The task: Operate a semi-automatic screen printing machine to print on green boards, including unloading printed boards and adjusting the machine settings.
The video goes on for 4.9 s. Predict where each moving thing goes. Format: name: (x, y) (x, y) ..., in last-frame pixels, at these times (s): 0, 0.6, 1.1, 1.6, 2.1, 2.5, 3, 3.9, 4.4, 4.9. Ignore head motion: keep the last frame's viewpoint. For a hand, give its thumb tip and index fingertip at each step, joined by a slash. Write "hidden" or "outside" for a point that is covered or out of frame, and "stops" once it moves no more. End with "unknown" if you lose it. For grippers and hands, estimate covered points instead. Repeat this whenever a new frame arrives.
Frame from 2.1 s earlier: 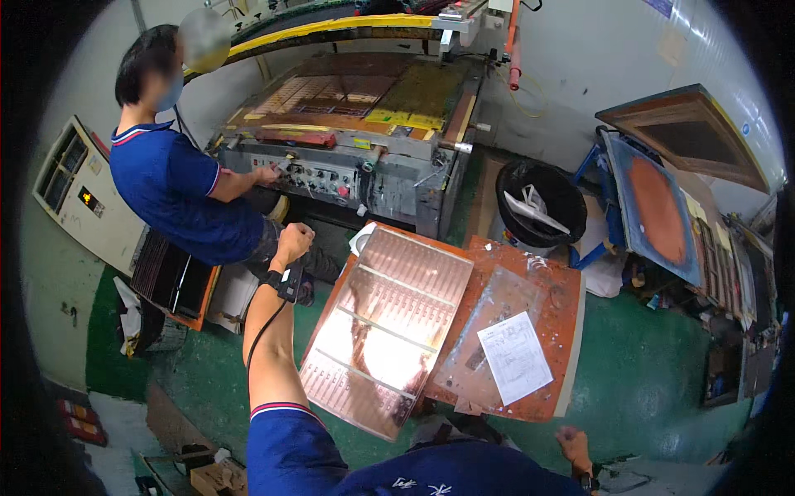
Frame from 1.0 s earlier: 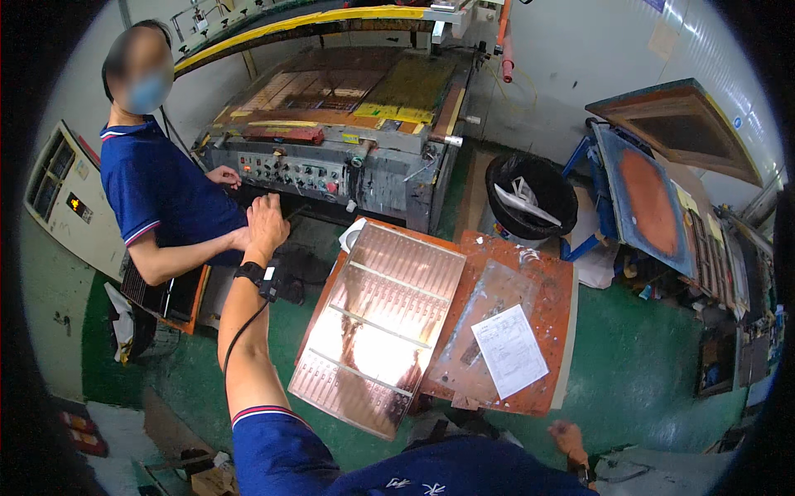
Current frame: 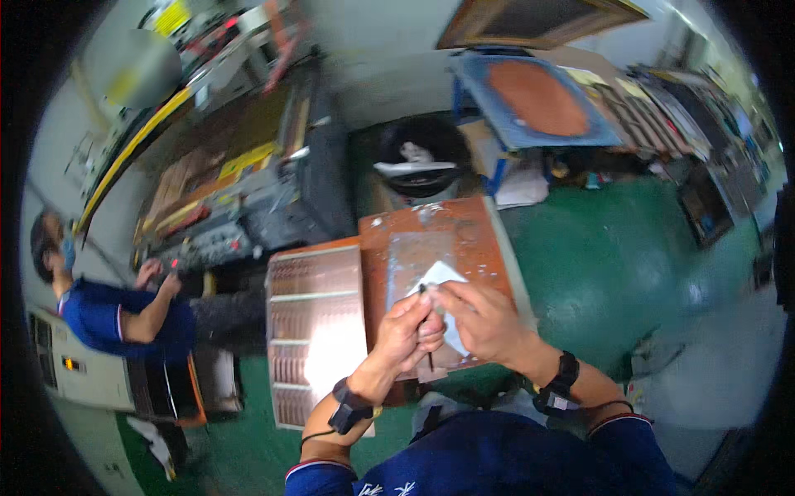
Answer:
black L-shaped hex key: (425, 301) (643, 297) (695, 241) (722, 219) (750, 232) (765, 244) (773, 235) (753, 160) (738, 125) (727, 112)
left hand: (421, 293)/(434, 309) (637, 300)/(631, 297) (693, 239)/(690, 241) (721, 216)/(719, 217) (749, 228)/(747, 228) (764, 240)/(763, 241) (772, 234)/(772, 237) (753, 160)/(752, 160) (738, 125)/(737, 125) (727, 112)/(726, 111)
right hand: (457, 315)/(443, 288) (651, 302)/(649, 294) (695, 259)/(692, 260) (723, 231)/(722, 230) (750, 269)/(749, 271) (761, 273)/(761, 275) (775, 240)/(774, 241) (761, 189)/(760, 188) (751, 166)/(750, 166) (745, 154)/(745, 154)

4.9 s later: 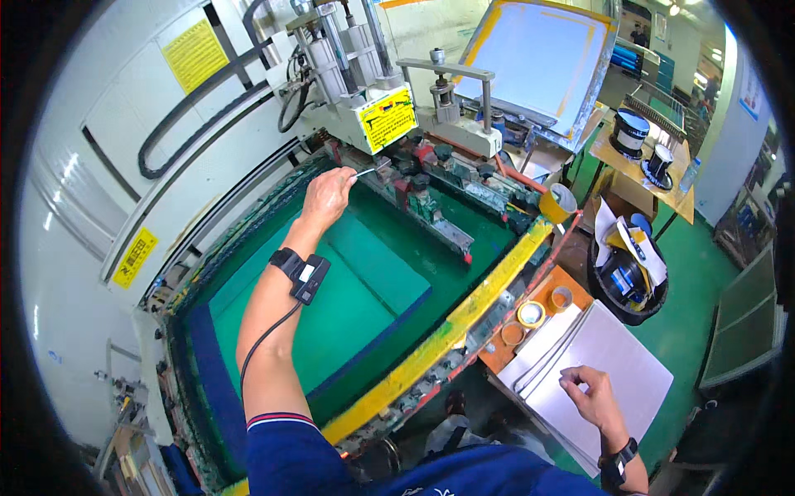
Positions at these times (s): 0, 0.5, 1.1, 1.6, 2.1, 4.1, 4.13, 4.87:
black L-shaped hex key: (366, 172) (373, 164) (375, 162) (378, 163) (380, 167) (311, 150) (315, 147) (331, 138)
left hand: (354, 178)/(353, 175) (362, 167)/(363, 162) (358, 165)/(366, 157) (357, 166)/(370, 158) (368, 178)/(369, 170) (306, 160)/(307, 157) (306, 155)/(308, 152) (324, 143)/(330, 139)
right hand: (566, 385)/(567, 378) (549, 355)/(550, 350) (546, 349)/(548, 343) (543, 347)/(543, 341) (528, 322)/(530, 317) (453, 246)/(477, 242) stops

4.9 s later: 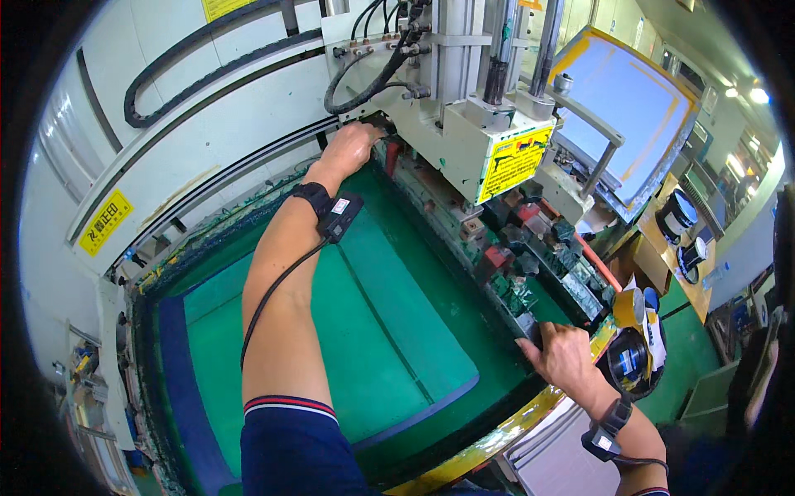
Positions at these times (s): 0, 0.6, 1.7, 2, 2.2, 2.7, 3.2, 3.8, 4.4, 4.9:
black L-shaped hex key: (384, 135) (391, 130) (362, 125) (360, 132) (372, 127) (372, 131) (370, 131) (377, 135) (384, 140) (417, 214)
left hand: (372, 140)/(381, 135) (372, 141)/(388, 133) (370, 134)/(356, 132) (370, 140)/(346, 139) (378, 136)/(350, 135) (379, 137)/(349, 136) (376, 137)/(348, 139) (374, 133)/(366, 127) (380, 143)/(371, 138) (400, 220)/(396, 215)
right hand: (523, 344)/(549, 341) (524, 346)/(552, 343) (512, 340)/(535, 339) (514, 343)/(530, 345) (517, 336)/(531, 337) (513, 342)/(528, 340) (512, 341)/(526, 340) (515, 349)/(542, 348) stops

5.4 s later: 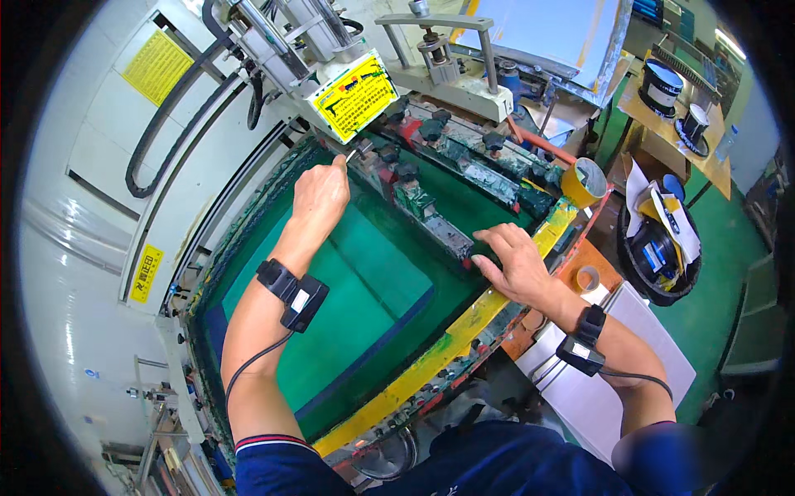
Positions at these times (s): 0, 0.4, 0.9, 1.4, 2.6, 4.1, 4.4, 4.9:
left hand: (341, 172)/(338, 163) (343, 167)/(339, 164) (343, 168)/(338, 165) (345, 170)/(339, 170) (324, 178)/(316, 182) (304, 142)/(302, 141) (310, 140)/(310, 138) (321, 135)/(321, 139)
right hand: (479, 261)/(481, 237) (486, 253)/(488, 234) (485, 255)/(487, 236) (485, 255)/(487, 236) (480, 251)/(481, 236) (504, 259)/(500, 241) (504, 260)/(501, 241) (509, 266)/(505, 243)

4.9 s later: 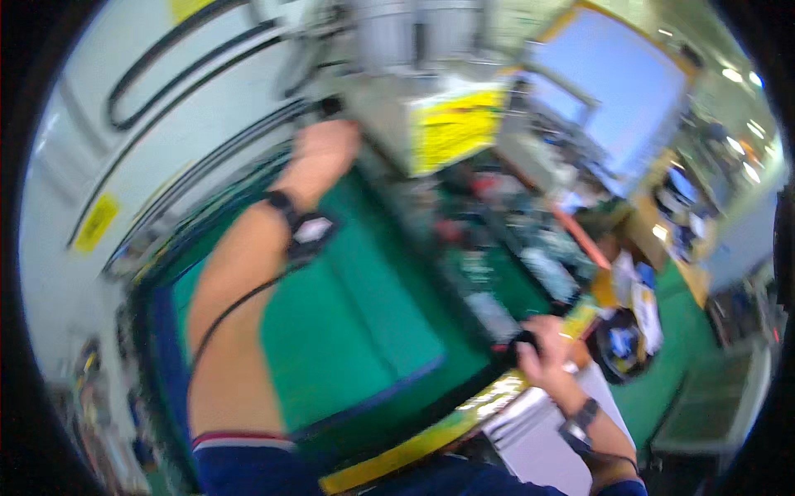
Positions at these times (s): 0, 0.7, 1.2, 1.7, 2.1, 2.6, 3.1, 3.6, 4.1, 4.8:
black L-shaped hex key: hidden (295, 115) (306, 134) (380, 188) (384, 186) (377, 186) (353, 182) (355, 181) (413, 322) (468, 442)
left hand: (332, 142)/(327, 146) (283, 127)/(277, 129) (300, 144)/(288, 144) (363, 205)/(361, 188) (365, 207)/(359, 200) (353, 199)/(358, 184) (335, 177)/(323, 175) (339, 163)/(320, 167) (370, 273)/(342, 261) (458, 454)/(456, 448)

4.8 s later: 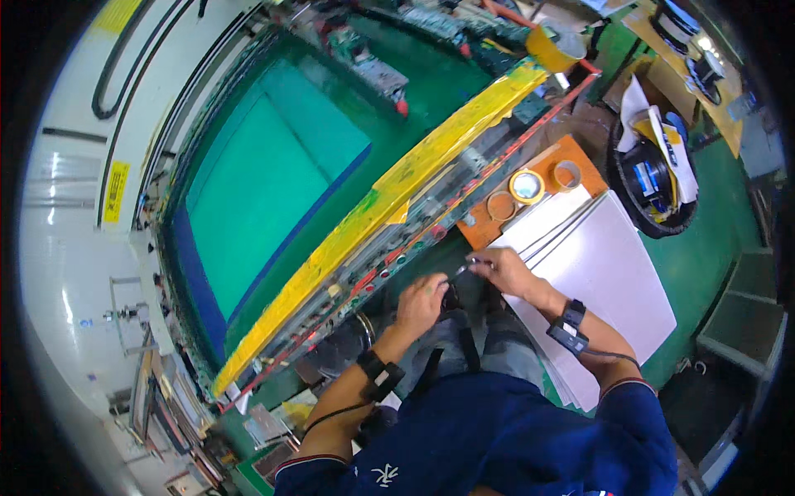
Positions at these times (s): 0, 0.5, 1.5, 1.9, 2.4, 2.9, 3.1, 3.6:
left hand: (445, 285)/(443, 278) (407, 321)/(403, 301) (234, 340)/(234, 331) (227, 319)/(233, 312) (231, 319)/(235, 314) (293, 52)/(289, 36) (354, 1)/outside (324, 7)/(317, 8)
right hand: (475, 268)/(472, 261) (446, 215)/(438, 207) (435, 275)/(437, 264) (400, 323)/(393, 299) (391, 327)/(387, 307) (466, 308)/(467, 288) (541, 311)/(546, 298) (531, 284)/(536, 270)

